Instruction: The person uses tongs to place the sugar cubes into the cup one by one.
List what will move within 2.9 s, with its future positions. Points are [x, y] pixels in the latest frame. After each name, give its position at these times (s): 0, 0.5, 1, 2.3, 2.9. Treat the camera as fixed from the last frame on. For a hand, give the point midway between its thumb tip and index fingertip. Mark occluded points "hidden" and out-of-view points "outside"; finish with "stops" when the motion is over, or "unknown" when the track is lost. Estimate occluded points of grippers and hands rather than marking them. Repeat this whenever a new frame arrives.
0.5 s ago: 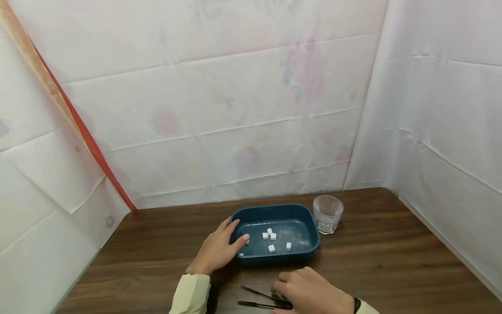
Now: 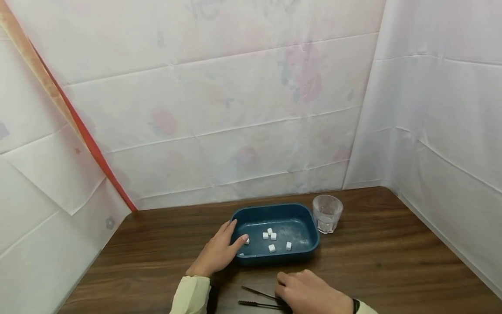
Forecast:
dark metal tongs: [271, 302] [271, 302] [271, 294] [283, 270] [290, 246]
right hand: [273, 312] [274, 309] [276, 301] [281, 274] [287, 252]

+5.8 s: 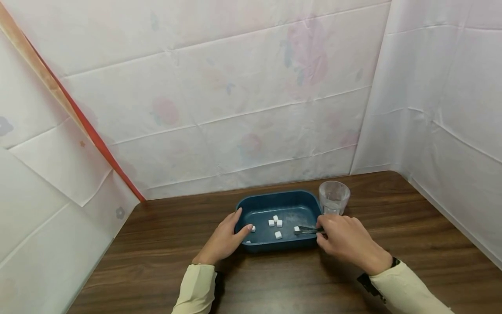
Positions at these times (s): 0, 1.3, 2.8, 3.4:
dark metal tongs: [314, 230] [315, 230] [315, 215] [317, 210]
white sugar cube: [296, 229] [298, 226] [298, 205] [300, 200]
right hand: [314, 236] [310, 235] [311, 220] [315, 216]

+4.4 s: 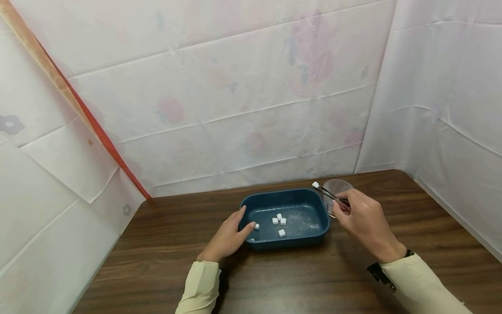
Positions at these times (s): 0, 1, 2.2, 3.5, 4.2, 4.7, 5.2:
dark metal tongs: [333, 197] [343, 195] [349, 199] [348, 198] [348, 196] [346, 196] [343, 196]
white sugar cube: [315, 185] [327, 184] [334, 193] hidden hidden hidden hidden
right hand: [331, 203] [341, 199] [345, 201] [346, 201] [345, 199] stops

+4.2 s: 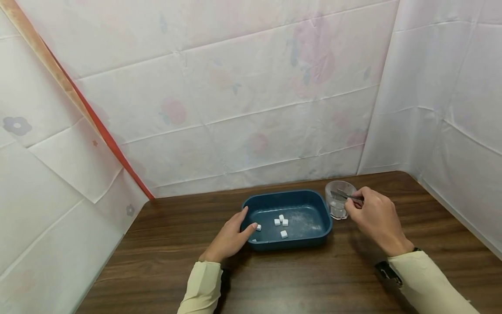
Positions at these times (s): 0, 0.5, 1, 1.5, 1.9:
dark metal tongs: [350, 197] [349, 197] [345, 197] [339, 199] [334, 202]
right hand: [347, 200] [347, 200] [344, 201] [337, 204] [334, 207]

